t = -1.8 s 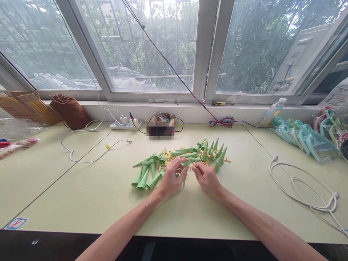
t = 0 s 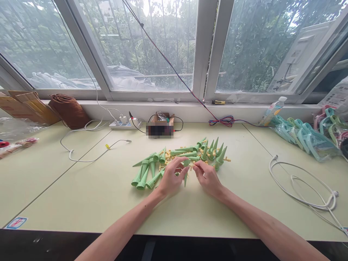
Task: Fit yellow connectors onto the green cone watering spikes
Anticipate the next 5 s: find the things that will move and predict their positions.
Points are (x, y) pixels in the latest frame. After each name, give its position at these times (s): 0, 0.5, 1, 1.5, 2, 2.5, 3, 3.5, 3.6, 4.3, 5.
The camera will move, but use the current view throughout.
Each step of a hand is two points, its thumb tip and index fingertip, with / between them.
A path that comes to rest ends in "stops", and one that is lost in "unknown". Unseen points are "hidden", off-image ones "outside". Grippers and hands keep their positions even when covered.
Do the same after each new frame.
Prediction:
green cone watering spike: (186, 170) (187, 170) (189, 165) (184, 163) (190, 143) (202, 138) (205, 140) (200, 143) stops
yellow connector: (191, 165) (193, 164) (193, 165) (191, 165) (198, 147) hidden hidden hidden hidden hidden hidden
left hand: (188, 167)/(189, 160) (186, 165)/(189, 156) (187, 167)/(189, 158) (186, 164)/(189, 161) (196, 146)/(195, 150) (209, 140)/(204, 145) (210, 143)/(205, 148) (199, 148)/(199, 146) (195, 147)/(197, 144) (193, 148)/(197, 148) (183, 152)/(185, 151)
right hand: (194, 166)/(195, 172) (195, 164)/(196, 171) (196, 164)/(196, 173) (194, 166)/(193, 175) (188, 172)/(190, 182) stops

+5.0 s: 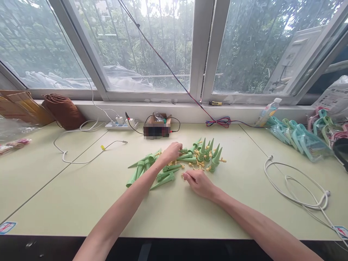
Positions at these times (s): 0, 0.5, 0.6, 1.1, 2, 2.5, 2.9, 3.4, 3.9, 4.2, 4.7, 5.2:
green cone watering spike: (182, 151) (181, 149) (180, 147) (184, 164) (167, 154) (179, 166) (184, 171) (180, 164) (179, 162) (181, 164) (182, 165) (183, 167)
yellow connector: hidden hidden hidden hidden hidden hidden (193, 167) (190, 166) (188, 165) (187, 165) stops
left hand: (180, 154)/(182, 152) (182, 150)/(180, 151) (181, 148)/(179, 150) (184, 166)/(184, 165) (173, 159)/(175, 158) (179, 168)/(182, 165) (184, 173)/(187, 172) (181, 166)/(183, 167) (181, 165)/(182, 165) (181, 166)/(183, 167) (182, 168)/(185, 167) (183, 169)/(185, 170)
right hand: (184, 173)/(188, 184) (185, 174)/(188, 184) (185, 174)/(189, 184) (187, 169)/(187, 159) (200, 160)/(196, 156) (198, 169)/(196, 167) (197, 172)/(193, 169) (193, 169)/(189, 167) (193, 168)/(188, 164) (192, 169)/(187, 164) (191, 170)/(186, 165) (191, 171)/(185, 166)

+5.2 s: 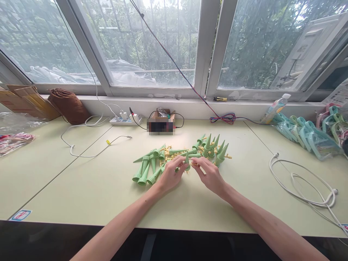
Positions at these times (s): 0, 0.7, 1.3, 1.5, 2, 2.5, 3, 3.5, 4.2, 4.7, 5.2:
right hand: (195, 166)/(190, 161) (196, 166)/(190, 163) (195, 165)/(192, 160) (195, 165)/(192, 161) (194, 164)/(194, 164) (192, 167)/(191, 163) (194, 165)/(196, 172) (194, 164)/(195, 168) (195, 165)/(191, 165) (195, 166)/(193, 171) (192, 165)/(197, 174)

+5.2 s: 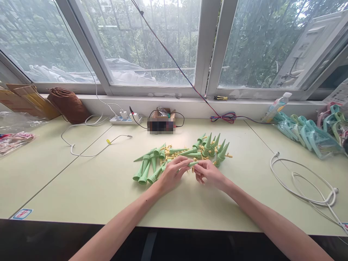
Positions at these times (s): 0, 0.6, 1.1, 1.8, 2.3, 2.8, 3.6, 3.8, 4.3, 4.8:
yellow connector: (193, 166) (194, 160) (194, 162) (194, 161) (195, 164) (195, 165) (195, 165) (194, 166) (196, 159) (194, 164)
left hand: (188, 167)/(195, 162) (187, 163)/(188, 154) (187, 164)/(189, 154) (188, 163)/(188, 154) (181, 159)/(185, 167) (186, 163)/(188, 167) (188, 168)/(194, 161) (187, 168)/(194, 160) (185, 159)/(187, 151) (188, 165)/(190, 154)
right hand: (192, 164)/(197, 173) (198, 162)/(194, 165) (195, 161)/(197, 169) (195, 161)/(195, 168) (197, 164)/(194, 166) (196, 166)/(193, 168) (194, 164)/(195, 171) (193, 165)/(196, 173) (195, 161)/(196, 168) (194, 165)/(194, 170)

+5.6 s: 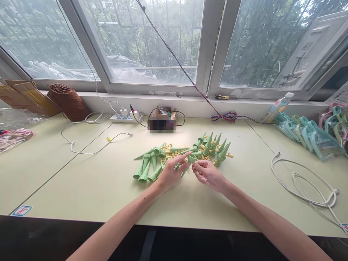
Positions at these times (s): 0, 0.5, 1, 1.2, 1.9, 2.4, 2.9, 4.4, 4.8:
green cone watering spike: (189, 163) (188, 165) (188, 164) (187, 164) (181, 158) (182, 159) (183, 160) stops
yellow connector: (194, 163) (194, 163) (194, 161) (193, 160) (185, 152) (186, 153) (187, 154) hidden hidden
yellow connector: hidden hidden hidden hidden (188, 168) (189, 168) (190, 169) (192, 159) (192, 159)
left hand: (189, 164)/(192, 152) (189, 164)/(191, 152) (189, 162)/(190, 152) (188, 161)/(189, 151) (182, 154)/(180, 145) (182, 155)/(182, 148) (184, 156)/(182, 148) (185, 158)/(187, 149) (186, 159)/(188, 150)
right hand: (194, 162)/(196, 173) (192, 165)/(197, 174) (192, 164)/(194, 171) (194, 162)/(193, 165) (192, 169)/(185, 167) (193, 170)/(187, 169) (192, 171)/(190, 172) (195, 162)/(196, 162) (195, 162)/(194, 161)

